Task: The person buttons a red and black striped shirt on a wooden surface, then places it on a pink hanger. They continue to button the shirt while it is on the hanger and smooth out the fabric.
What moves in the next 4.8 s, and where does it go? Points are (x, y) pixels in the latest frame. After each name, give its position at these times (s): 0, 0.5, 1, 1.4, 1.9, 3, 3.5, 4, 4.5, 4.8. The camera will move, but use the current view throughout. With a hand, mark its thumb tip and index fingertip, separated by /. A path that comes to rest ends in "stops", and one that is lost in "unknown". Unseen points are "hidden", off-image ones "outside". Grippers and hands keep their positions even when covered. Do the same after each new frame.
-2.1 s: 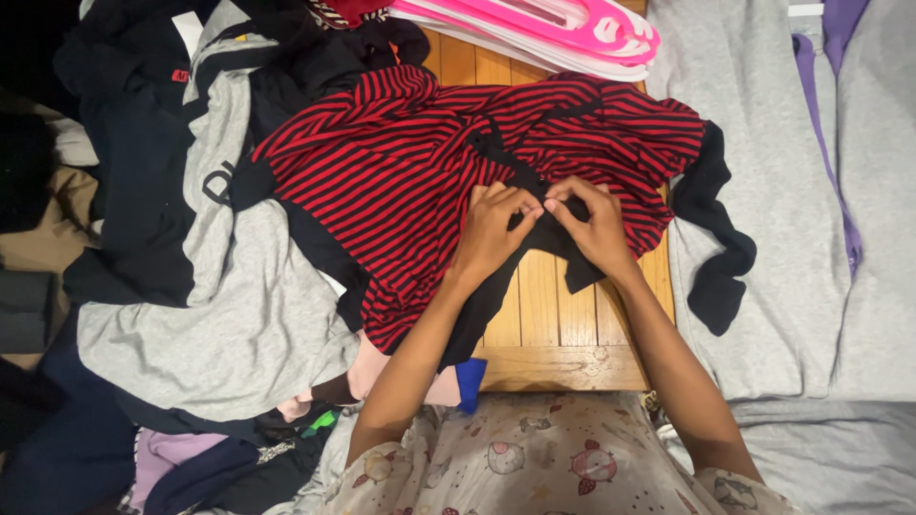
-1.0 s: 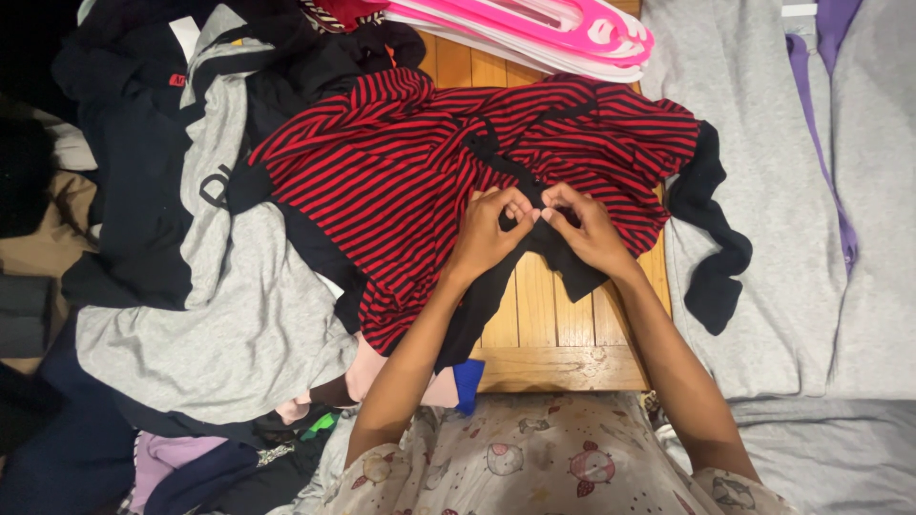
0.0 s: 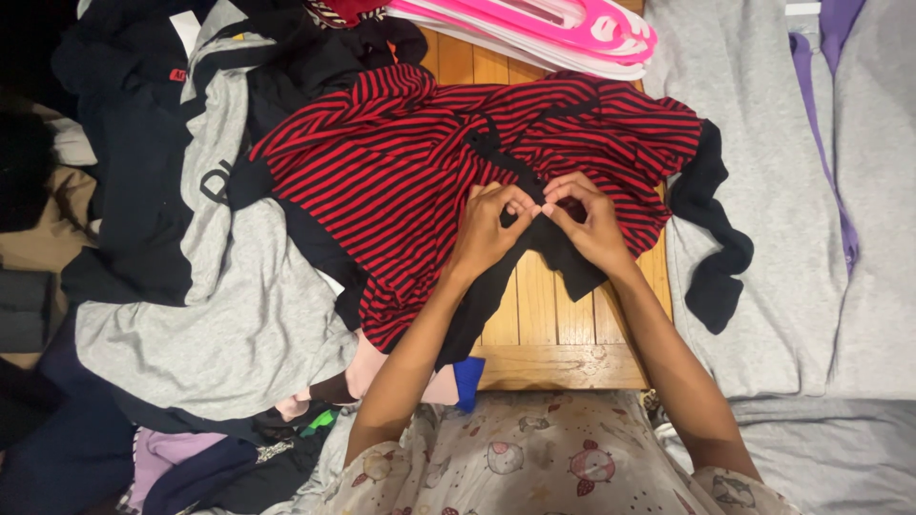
red and black striped shirt: (458, 177) (457, 177) (458, 177) (468, 181) (476, 193) (518, 258) (505, 250) (516, 242) stops
left hand: (535, 214)/(532, 211) (536, 214)/(534, 211) (528, 224)/(531, 200) (522, 285)/(529, 220) (443, 257)/(444, 255) (517, 219)/(501, 190) (467, 189)/(470, 162) (385, 139)/(380, 142) (449, 160)/(443, 155) (439, 169)/(429, 136)
right hand: (542, 207)/(546, 202) (538, 209)/(542, 203) (558, 202)/(564, 174) (701, 151)/(697, 144) (644, 248)/(634, 222) (588, 195)/(595, 162) (626, 110)/(622, 113) (749, 78)/(744, 84) (631, 130)/(635, 104) (661, 105)/(660, 95)

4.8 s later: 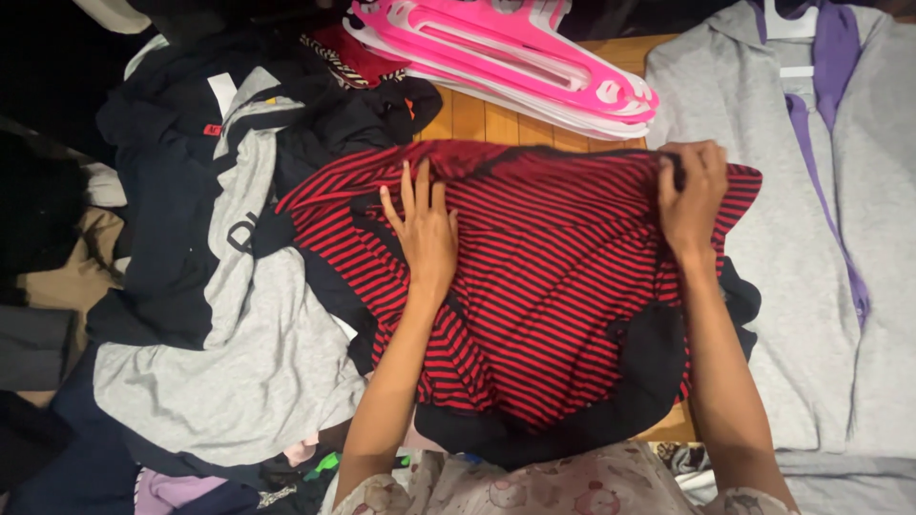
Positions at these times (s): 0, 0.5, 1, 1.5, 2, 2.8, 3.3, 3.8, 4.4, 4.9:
red and black striped shirt: (530, 286) (529, 293) (523, 290) (518, 284) (519, 291) (524, 305) (535, 300) stops
pink plastic hanger: (512, 46) (512, 46) (512, 46) (501, 41) (544, 101) (592, 178) (579, 166) (582, 147) (574, 170) (572, 175)
left hand: (452, 217)/(443, 188) (423, 203)/(422, 190) (431, 190)/(428, 187) (430, 188)/(428, 188) (435, 191)/(429, 192) (415, 122)/(411, 123) (486, 158)/(483, 154) (484, 205)/(468, 201) (411, 155)/(418, 183) (446, 162)/(434, 160)
right hand: (665, 161)/(664, 152) (657, 151)/(660, 139) (569, 57)/(563, 35) (552, 43)/(552, 24) (598, 125)/(607, 108) (662, 184)/(665, 168) (629, 177)/(630, 150) (625, 160)/(633, 134) (622, 172)/(628, 148) (614, 176)/(617, 153)

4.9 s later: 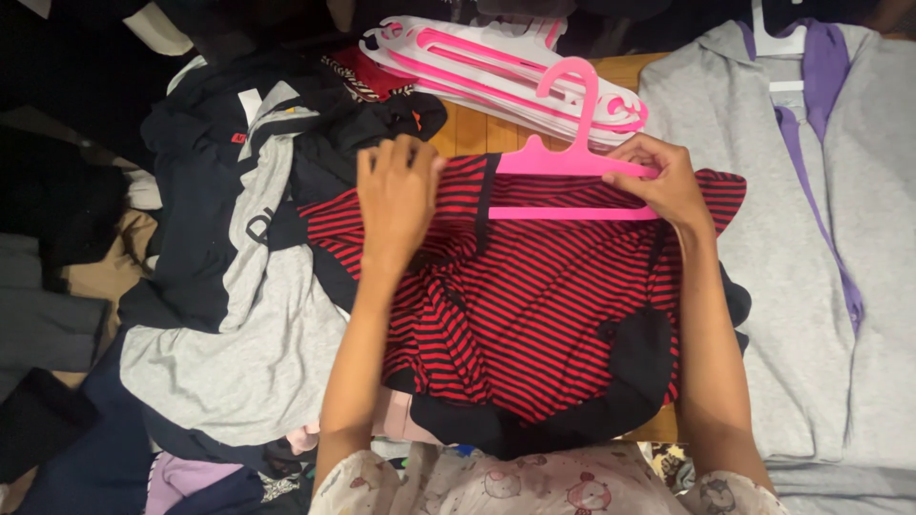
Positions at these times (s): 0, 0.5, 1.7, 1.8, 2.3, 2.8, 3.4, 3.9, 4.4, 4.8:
red and black striped shirt: (527, 289) (523, 287) (521, 293) (522, 293) (533, 290) (535, 261) (518, 247) (520, 256) stops
pink plastic hanger: (561, 175) (554, 163) (533, 162) (533, 162) (539, 182) (543, 95) (514, 73) (526, 100) (524, 85) (519, 97)
left hand: (443, 160)/(432, 159) (454, 168)/(442, 165) (432, 166)/(422, 157) (431, 166)/(422, 162) (446, 174)/(436, 168) (430, 120)/(419, 115) (422, 80)/(407, 77) (432, 110)/(418, 110) (434, 84)/(414, 79) (446, 98)/(419, 81)
right hand: (603, 178)/(606, 156) (699, 118)/(692, 112) (675, 192)/(677, 186) (681, 190)/(688, 188) (745, 124)/(753, 127) (665, 131)/(681, 126) (585, 207)/(600, 189) (595, 206)/(611, 181) (594, 196)/(601, 151) (575, 201)/(587, 186)

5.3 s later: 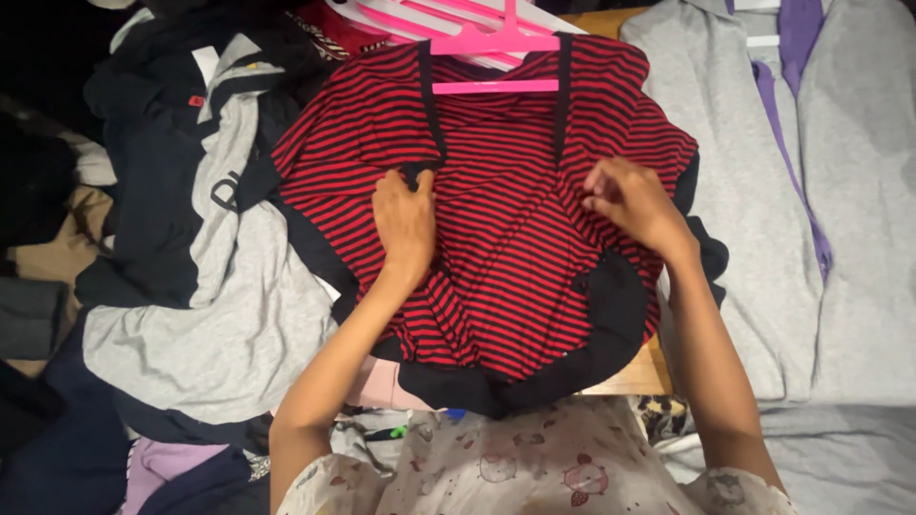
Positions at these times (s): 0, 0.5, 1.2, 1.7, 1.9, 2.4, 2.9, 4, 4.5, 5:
left hand: (431, 199)/(421, 181) (427, 195)/(408, 183) (540, 223)/(534, 211) (528, 225)/(514, 199) (527, 227)/(514, 204) (527, 227)/(523, 215) (532, 225)/(535, 214) stops
right hand: (589, 207)/(587, 189) (579, 221)/(586, 217) (577, 184)/(571, 163) (547, 211)/(568, 173) (549, 202)/(563, 176) (537, 214)/(541, 203) (536, 215)/(540, 207) stops

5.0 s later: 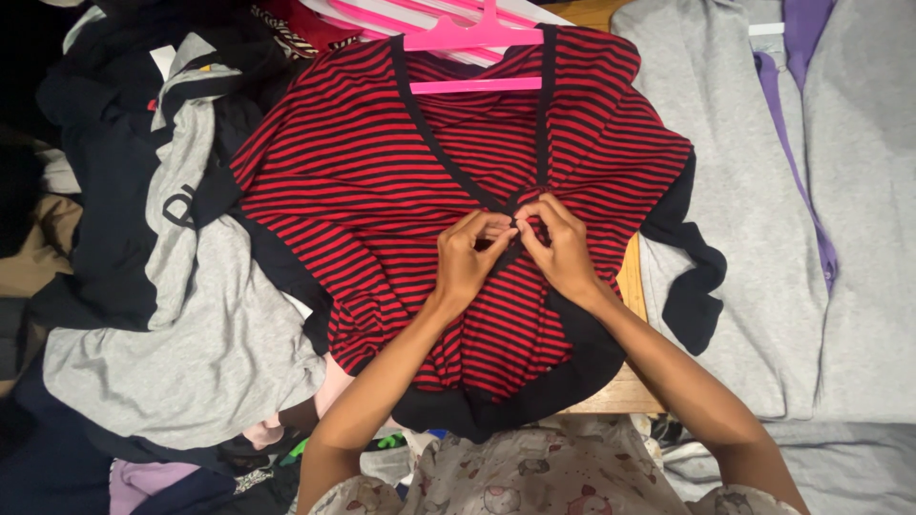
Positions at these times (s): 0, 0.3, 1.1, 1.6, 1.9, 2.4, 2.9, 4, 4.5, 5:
left hand: (515, 232)/(510, 222) (515, 233)/(511, 223) (515, 226)/(519, 215) (513, 251)/(498, 226) (495, 263)/(490, 230) (504, 257)/(490, 233) (509, 250)/(497, 235) (507, 245)/(498, 230) (502, 205)/(508, 191) (484, 188)/(485, 184)
right hand: (520, 222)/(518, 219) (521, 223)/(517, 219) (524, 214)/(530, 196) (528, 219)/(521, 157) (543, 192)/(537, 127) (534, 252)/(547, 239) (582, 307)/(593, 298) (518, 192)/(523, 181) (545, 218)/(554, 215) (545, 186)/(539, 175)

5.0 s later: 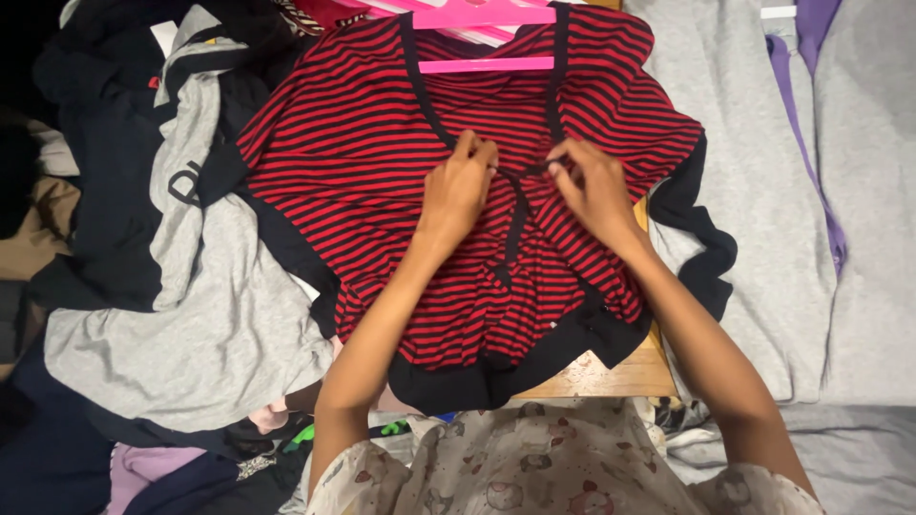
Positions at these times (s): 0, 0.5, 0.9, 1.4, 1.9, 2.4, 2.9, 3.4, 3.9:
left hand: (492, 171)/(493, 167) (453, 115)/(455, 105) (477, 152)/(464, 109) (498, 206)/(478, 184) (471, 189)/(463, 188) (486, 188)/(487, 186) (492, 188)/(490, 185) (492, 190)/(496, 183) (500, 200)/(501, 185)
right hand: (554, 169)/(548, 157) (543, 91)/(528, 92) (513, 175)/(509, 158) (506, 191)/(504, 179) (505, 190)/(502, 177) (506, 197)/(505, 182) (503, 195)/(503, 181) (504, 190)/(501, 177) (510, 198)/(504, 179)

